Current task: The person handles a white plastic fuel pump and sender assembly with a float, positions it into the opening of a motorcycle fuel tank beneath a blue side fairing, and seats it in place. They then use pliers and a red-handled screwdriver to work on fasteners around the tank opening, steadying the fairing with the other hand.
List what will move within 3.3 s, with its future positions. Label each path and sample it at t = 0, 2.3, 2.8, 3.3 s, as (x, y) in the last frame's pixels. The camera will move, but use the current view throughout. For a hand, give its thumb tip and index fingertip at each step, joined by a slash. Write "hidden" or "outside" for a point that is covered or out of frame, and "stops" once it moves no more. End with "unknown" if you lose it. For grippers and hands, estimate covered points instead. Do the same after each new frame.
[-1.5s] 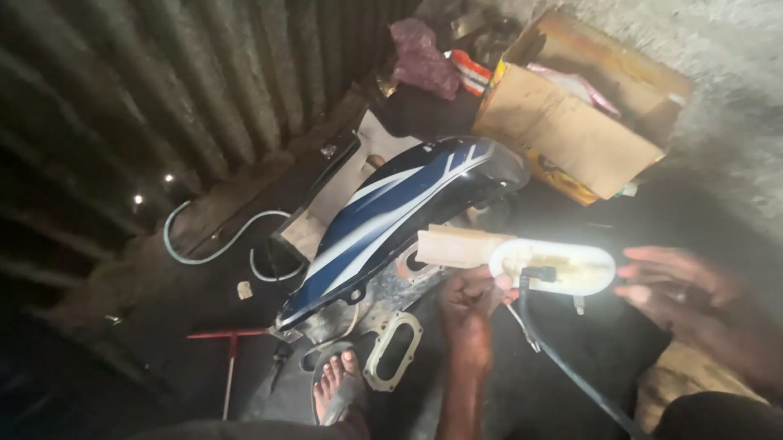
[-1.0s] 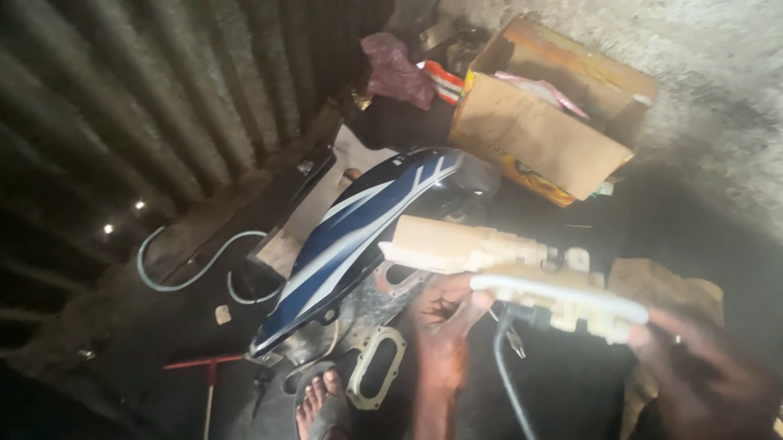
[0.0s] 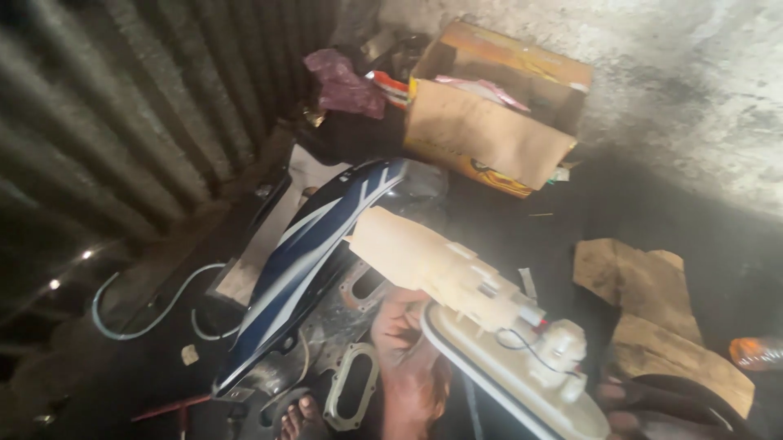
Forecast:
white plastic fuel pump assembly with black hose: (489, 330) (495, 303) (475, 298) (499, 295)
right hand: (754, 405)/(734, 381) (508, 359)/(549, 335) (498, 346)/(526, 341) (527, 391)/(542, 324)

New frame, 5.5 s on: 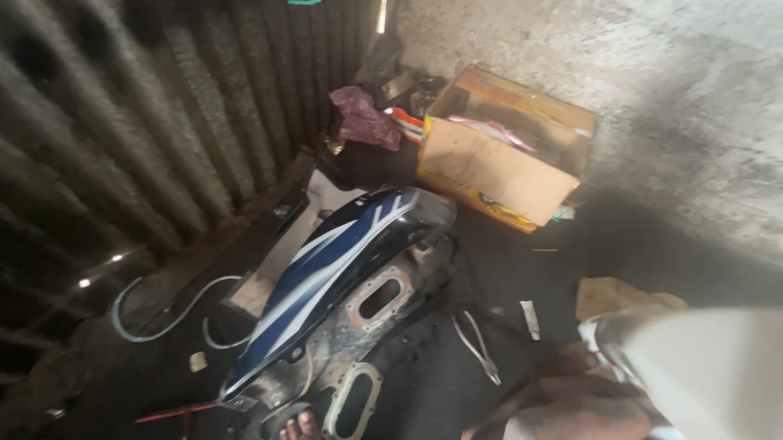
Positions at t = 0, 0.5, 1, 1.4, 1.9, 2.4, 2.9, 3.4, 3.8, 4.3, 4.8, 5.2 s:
white plastic fuel pump assembly with black hose: hidden (677, 364) (436, 329) (427, 324) (427, 328) (434, 325) (421, 375) (468, 334) (512, 319) (499, 322) (442, 296) (427, 290)

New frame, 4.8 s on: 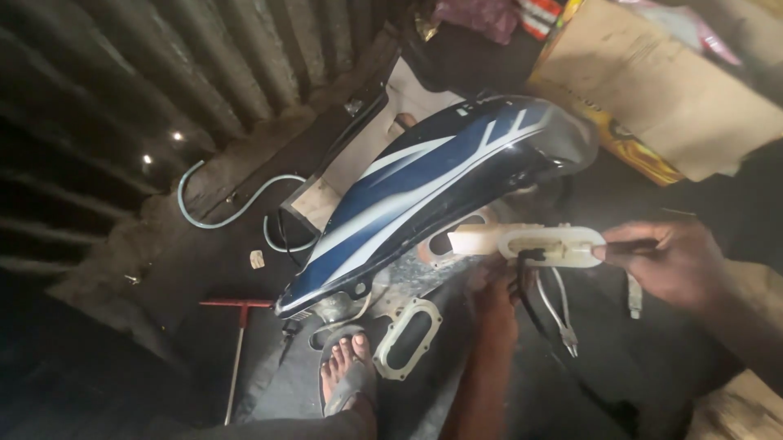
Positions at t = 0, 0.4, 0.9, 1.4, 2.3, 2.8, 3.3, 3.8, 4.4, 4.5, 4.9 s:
white plastic fuel pump assembly with black hose: (536, 244) (507, 220) (492, 220) (479, 210) (456, 212) (447, 210) (448, 213) stops
left hand: (513, 259)/(515, 246) (487, 242)/(496, 237) (483, 253)/(481, 244) (473, 247)/(468, 239) (442, 249)/(441, 243) (438, 247)/(439, 242) (440, 253)/(433, 250) (437, 256)/(430, 250) (435, 254)/(428, 251) (434, 254)/(428, 250) (423, 262)/(431, 251)
right hand: (602, 255)/(606, 240) (563, 237)/(570, 230) (548, 230)/(553, 220) (533, 212)/(533, 200) (500, 221)/(500, 207) (488, 212)/(485, 186) (488, 213)/(484, 189) (488, 221)/(482, 199) (483, 218)/(481, 200) stops

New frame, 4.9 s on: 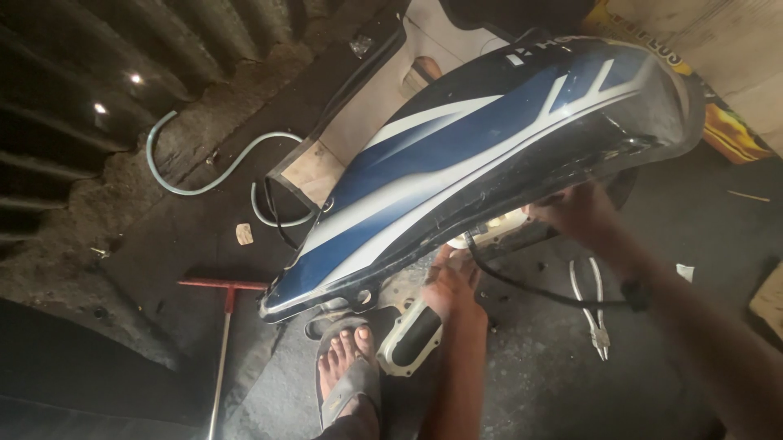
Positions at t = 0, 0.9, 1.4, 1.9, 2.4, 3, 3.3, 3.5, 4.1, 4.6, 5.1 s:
oval metal retaining ring: (412, 336) (412, 336) (412, 336) (412, 336) (475, 320) (601, 388) (678, 362) (716, 349) (607, 298) (517, 241) (505, 222)
left hand: (443, 259)/(454, 245) (443, 245)/(425, 245) (440, 245)/(416, 244) (439, 259)/(436, 258) (416, 278)/(418, 277) (493, 345)/(513, 333) (558, 377)/(566, 351) (600, 370)/(598, 341) (540, 320)/(539, 294) (463, 269)/(461, 256) (446, 243)/(446, 232)
right hand: (525, 209)/(527, 190) (528, 207)/(535, 190) (524, 207)/(530, 198) (580, 257)/(565, 255) (501, 299)/(513, 277) (681, 375)/(651, 359) outside/(752, 316) outside/(775, 283) (706, 289)/(670, 254) (606, 229)/(585, 215) (582, 208)/(566, 194)

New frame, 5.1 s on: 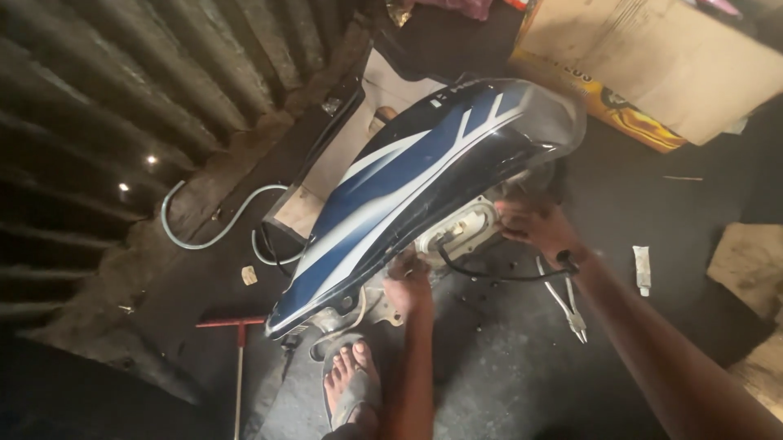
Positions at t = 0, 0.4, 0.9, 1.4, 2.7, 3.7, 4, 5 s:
right hand: (512, 210)/(500, 201) (497, 216)/(492, 203) (493, 217)/(489, 203) (490, 224)/(488, 212) (475, 252)/(484, 205) (464, 257)/(484, 205) (475, 253)/(487, 206) (474, 256)/(484, 209)

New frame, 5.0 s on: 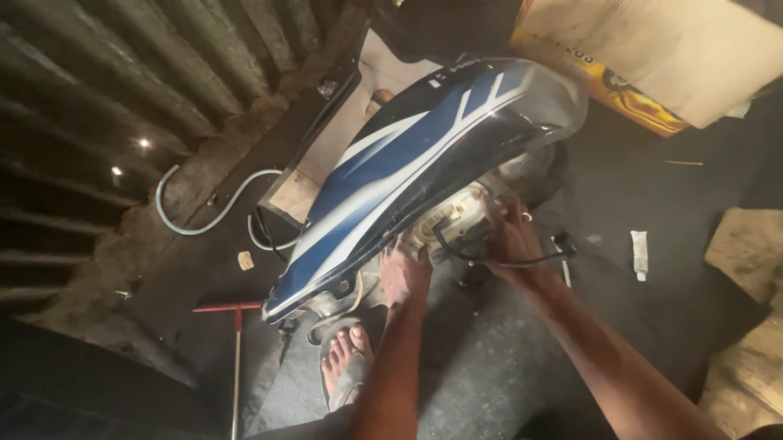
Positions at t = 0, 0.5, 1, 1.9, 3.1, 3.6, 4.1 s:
left hand: (424, 248)/(409, 225) (410, 251)/(400, 240) (471, 301)/(464, 281) (471, 298)/(475, 291) (423, 255)/(406, 233) stops
right hand: (475, 240)/(486, 191) (529, 229)/(538, 211) (503, 274)/(500, 269) (496, 245)/(498, 239) (495, 215)/(496, 210) stops

